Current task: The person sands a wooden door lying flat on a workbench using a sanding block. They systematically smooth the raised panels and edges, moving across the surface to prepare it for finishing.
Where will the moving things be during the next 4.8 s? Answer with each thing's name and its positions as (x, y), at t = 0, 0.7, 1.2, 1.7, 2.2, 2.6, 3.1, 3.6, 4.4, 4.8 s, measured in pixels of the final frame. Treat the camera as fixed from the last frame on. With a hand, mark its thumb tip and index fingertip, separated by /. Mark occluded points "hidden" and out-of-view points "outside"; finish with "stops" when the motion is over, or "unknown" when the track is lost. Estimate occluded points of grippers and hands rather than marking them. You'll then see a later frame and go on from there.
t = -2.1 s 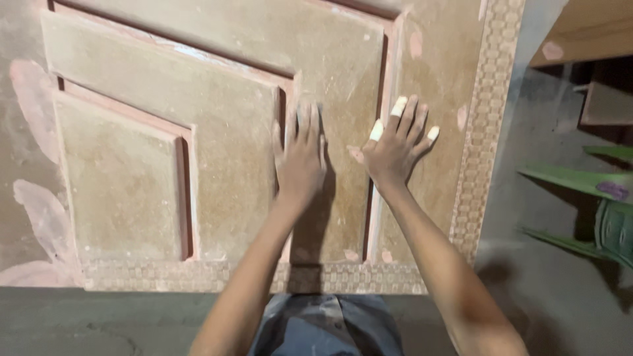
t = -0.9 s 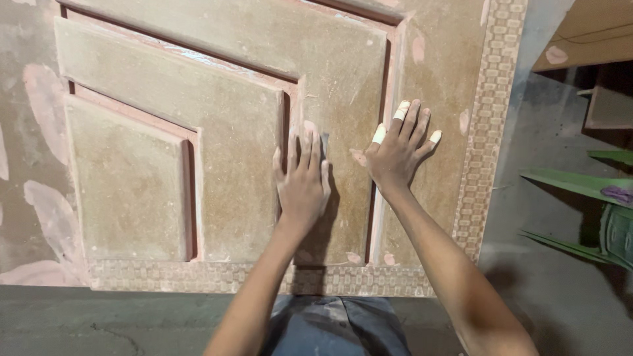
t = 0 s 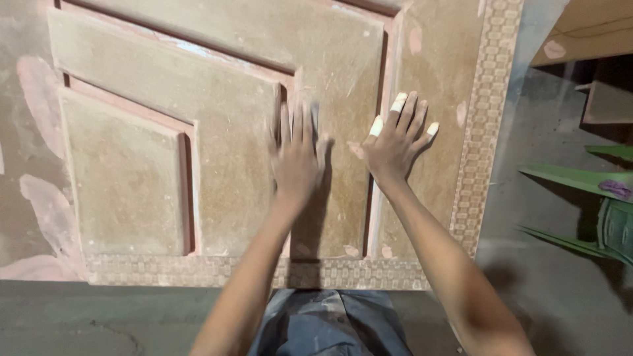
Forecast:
small gray sandpaper piece: (308, 123) (308, 118) (306, 142) (311, 104) (312, 130) (308, 132) (311, 136) (314, 133) (313, 133) (304, 124)
left hand: (329, 140)/(306, 108) (328, 132)/(306, 104) (330, 155)/(305, 123) (336, 119)/(309, 88) (344, 150)/(316, 112) (330, 144)/(308, 114) (333, 150)/(312, 116) (334, 151)/(315, 117) (332, 150)/(313, 115) (327, 141)/(304, 106)

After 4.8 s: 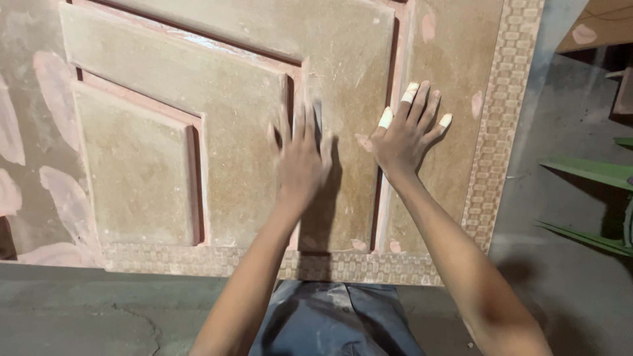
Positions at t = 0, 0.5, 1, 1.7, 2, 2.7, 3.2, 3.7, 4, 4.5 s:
small gray sandpaper piece: (312, 121) (330, 60) (358, 45) hidden hidden hidden (364, 151) (371, 152) (381, 150) (373, 167)
left hand: (333, 138)/(310, 103) (361, 85)/(331, 40) (385, 70)/(363, 27) (399, 160)/(382, 116) (393, 93)/(378, 54) (392, 165)/(380, 126) (389, 180)/(370, 140) (303, 152)/(278, 124) (303, 146)/(279, 119) (298, 137)/(270, 110)
right hand: (386, 116)/(415, 86) (388, 117)/(416, 87) (389, 116)/(412, 85) (400, 116)/(416, 85) (405, 113)/(424, 86) (406, 112)/(427, 83) (406, 109)/(429, 82) (409, 121)/(409, 90) (365, 163)/(359, 147) (353, 187)/(366, 148)

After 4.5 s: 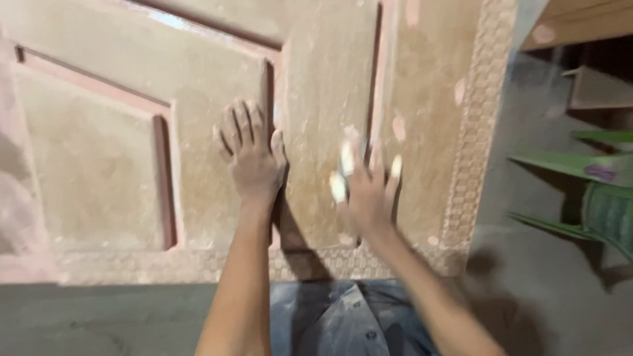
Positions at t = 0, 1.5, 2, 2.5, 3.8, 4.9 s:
small gray sandpaper piece: (354, 163) (345, 162) (339, 146) (340, 172) (357, 153) (361, 150)
left hand: (279, 132)/(250, 103) (309, 168)/(320, 136) (310, 170)/(319, 137) (313, 168)/(319, 135) (315, 172)/(321, 138) (313, 175)/(319, 140)
right hand: (335, 182)/(348, 144) (329, 177)/(341, 145) (331, 163)/(342, 129) (323, 193)/(336, 156) (352, 174)/(347, 145) (360, 160)/(357, 145)

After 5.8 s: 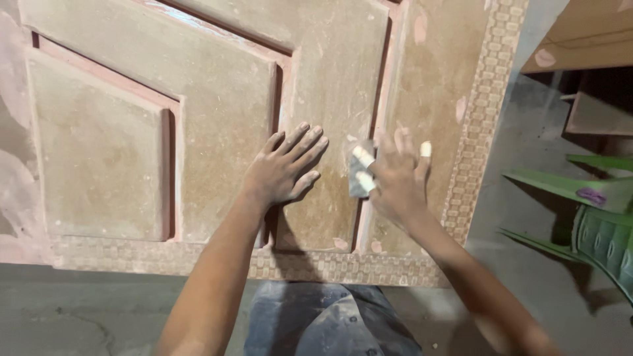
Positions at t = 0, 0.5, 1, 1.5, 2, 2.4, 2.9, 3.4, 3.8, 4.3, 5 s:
small gray sandpaper piece: (361, 168) (358, 147) (355, 169) (366, 147) (361, 145) (349, 164) (344, 170) (343, 172) (349, 158) (344, 164) (346, 154)
right hand: (363, 177)/(356, 152) (356, 162)/(359, 130) (354, 191)/(351, 158) (359, 160)/(369, 151) (369, 158)/(365, 144) (352, 172)/(341, 148) (359, 187)/(343, 161) (345, 185)/(340, 154) (356, 165)/(346, 141) (342, 172)/(344, 147) (347, 164)/(352, 131)

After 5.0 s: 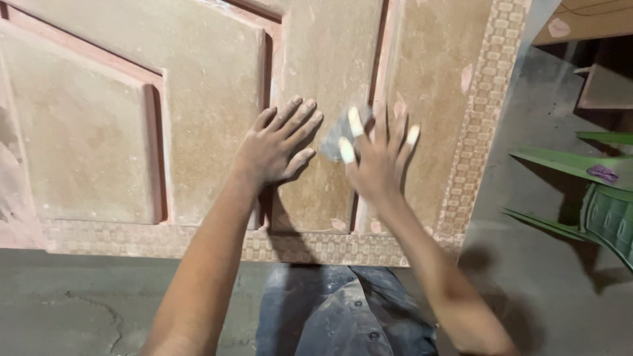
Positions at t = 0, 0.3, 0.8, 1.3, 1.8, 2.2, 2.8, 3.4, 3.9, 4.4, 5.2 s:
small gray sandpaper piece: (345, 133) (346, 129) (343, 148) (345, 124) (341, 139) (338, 142) (338, 139) (335, 140) (338, 116) (331, 134) (336, 125)
left hand: (312, 151)/(319, 113) (312, 150)/(319, 113) (314, 149)/(319, 111) (313, 148)/(320, 111) (314, 143)/(321, 107) (314, 149)/(317, 107) (315, 147)/(316, 103) stops
right hand: (346, 144)/(351, 109) (349, 142)/(351, 114) (341, 158)/(352, 128) (346, 136)/(357, 105) (341, 156)/(352, 123) (341, 151)/(350, 122) (333, 151)/(351, 119) (333, 156)/(348, 124) (341, 133)/(353, 104) (341, 151)/(352, 119) (340, 147)/(354, 116)

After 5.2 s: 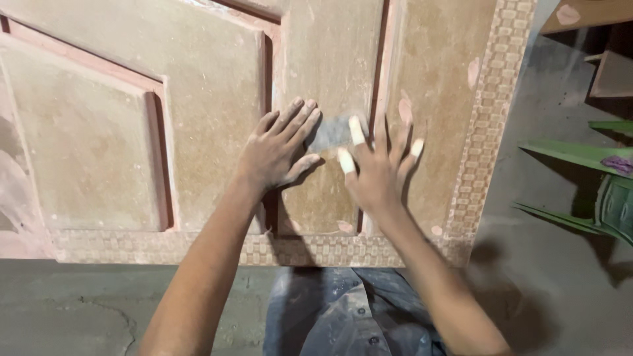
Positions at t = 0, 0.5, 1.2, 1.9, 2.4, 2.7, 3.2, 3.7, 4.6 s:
small gray sandpaper piece: (336, 133) (335, 125) (338, 119) (335, 124) (335, 127) (331, 136) (331, 134) (336, 115) (335, 119)
right hand: (341, 154)/(354, 124) (344, 144)/(353, 115) (346, 144)/(353, 119) (359, 160)/(354, 115) (361, 161)/(355, 113) (362, 164)/(350, 116) (363, 171)/(351, 122) (363, 147)/(355, 104) (347, 143)/(353, 113)

